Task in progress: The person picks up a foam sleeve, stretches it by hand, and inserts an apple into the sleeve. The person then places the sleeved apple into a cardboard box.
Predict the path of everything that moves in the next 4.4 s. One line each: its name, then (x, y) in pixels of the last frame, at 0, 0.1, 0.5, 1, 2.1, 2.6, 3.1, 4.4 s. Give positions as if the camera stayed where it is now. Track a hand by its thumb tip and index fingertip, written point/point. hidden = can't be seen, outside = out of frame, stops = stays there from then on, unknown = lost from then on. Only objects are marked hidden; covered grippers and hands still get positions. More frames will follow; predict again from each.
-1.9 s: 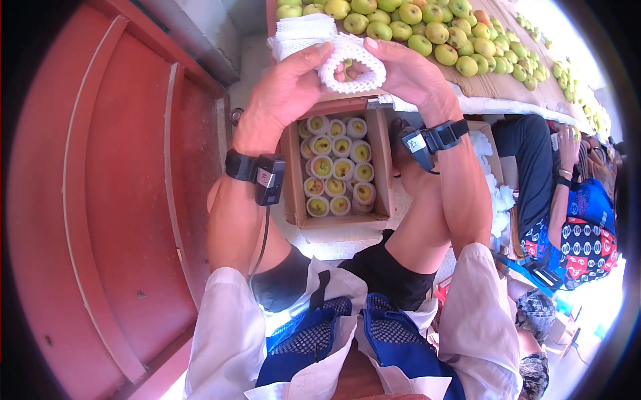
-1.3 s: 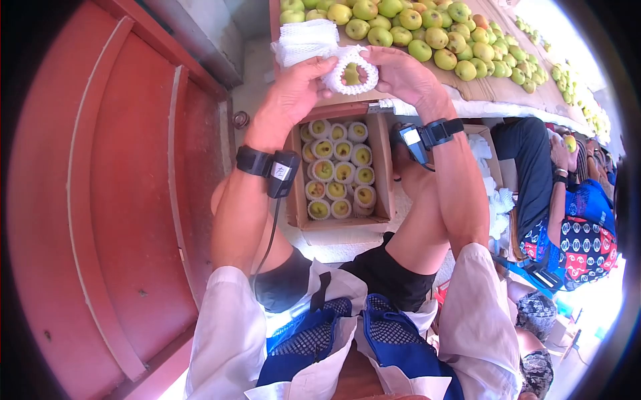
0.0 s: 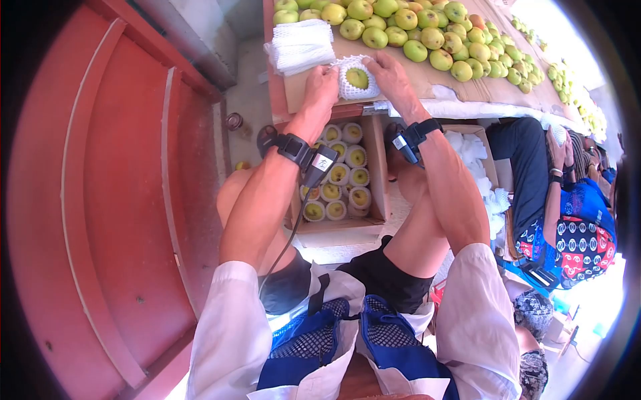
white foam net sleeve: (357, 79) (356, 80) (355, 81) (356, 74) (353, 65) (351, 67) (346, 70) hidden
green apple: (357, 78) (356, 78) (355, 78) (356, 71) (354, 60) (353, 61) (348, 64) hidden
left hand: (337, 65)/(338, 74) (336, 65)/(337, 73) (335, 66)/(335, 73) (332, 62)/(336, 65) (324, 57)/(334, 56) (324, 57)/(332, 53) (337, 54)/(338, 47) unknown
right hand: (364, 60)/(367, 64) (365, 60)/(367, 65) (366, 61)/(366, 66) (371, 52)/(368, 58) (385, 38)/(366, 42) (385, 42)/(361, 44) (378, 39)/(359, 45) unknown

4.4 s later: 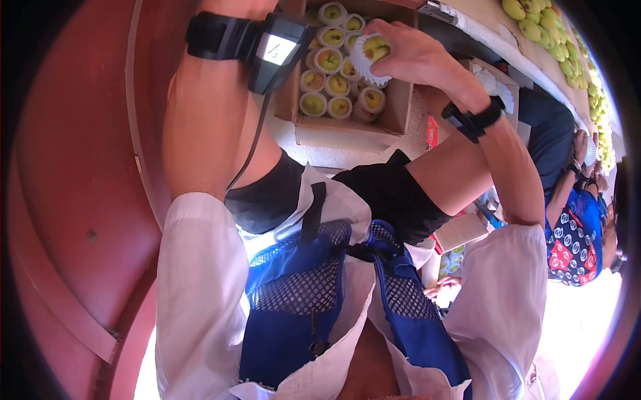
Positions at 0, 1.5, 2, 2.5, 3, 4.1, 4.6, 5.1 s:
white foam net sleeve: hidden hidden hidden hidden hidden (515, 145) (539, 94) (519, 14)

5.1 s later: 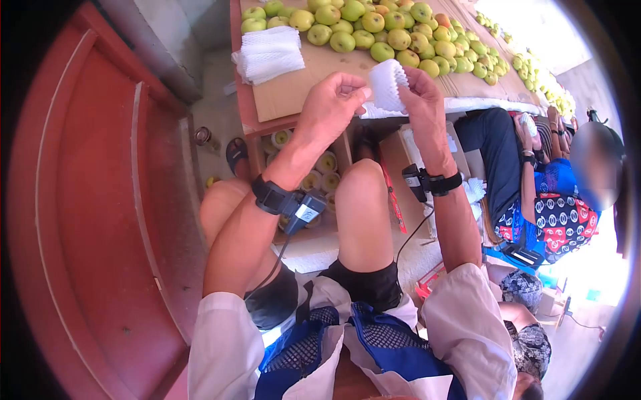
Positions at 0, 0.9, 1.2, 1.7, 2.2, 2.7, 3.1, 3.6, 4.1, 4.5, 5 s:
white foam net sleeve: (388, 85) (347, 96) (348, 95) (346, 97) (355, 89) (352, 94) (343, 83) (291, 50) (255, 45) (246, 45) (248, 44)
left hand: (372, 90)/(365, 86) (338, 94)/(341, 84) (339, 92)/(346, 90) (351, 94)/(335, 73) (338, 78)/(339, 69) (346, 87)/(351, 85) (337, 78)/(336, 69) (276, 52)/(277, 45) (239, 46)/(245, 39) (228, 48)/(234, 41) (229, 48)/(237, 39)
right hand: (396, 84)/(396, 71) (370, 91)/(371, 66) (363, 91)/(364, 65) (366, 96)/(369, 73) (366, 87)/(363, 75) (361, 86)/(361, 75) (355, 82)/(354, 77) (379, 80)/(381, 79) (354, 22)/(363, 10) (307, 8)/outside (296, 26)/(305, 8)

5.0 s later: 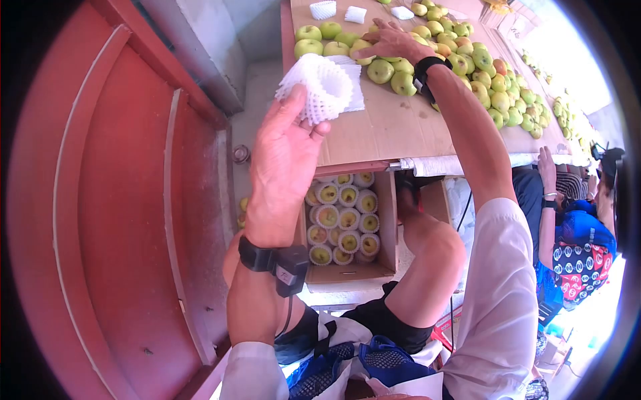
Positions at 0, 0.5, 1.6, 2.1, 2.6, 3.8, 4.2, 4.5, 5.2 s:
white foam net sleeve: (317, 88) (304, 84) (298, 84) (303, 87) (298, 87) (299, 84) (304, 85) stops
yellow-green apple: (362, 51) (363, 57) (372, 37) (386, 125) (374, 119) stops
green apple: hidden hidden hidden hidden (410, 120) (442, 142) (431, 138) (418, 129) (435, 119)
left hand: (293, 91)/(301, 78) (280, 84)/(291, 72) (273, 85)/(283, 71) (279, 87)/(289, 73) (274, 86)/(283, 71) (271, 87)/(280, 74) (277, 88)/(284, 74) stops
right hand: (356, 58)/(365, 37) (357, 64)/(364, 42) (382, 42)/(365, 32) (382, 133)/(392, 105) (395, 135)/(407, 97) (446, 160)/(448, 131) (433, 154)/(435, 125) (413, 139)/(420, 112) (423, 126)/(443, 109)

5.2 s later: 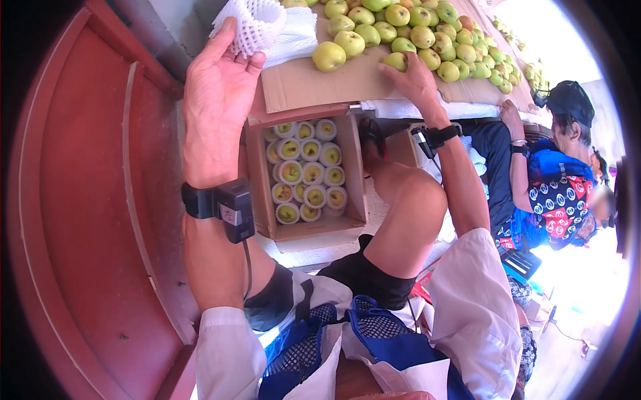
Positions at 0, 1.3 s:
yellow-green apple: (329, 56) (334, 73)
right hand: (383, 69)/(404, 55) (339, 77)/(349, 57)

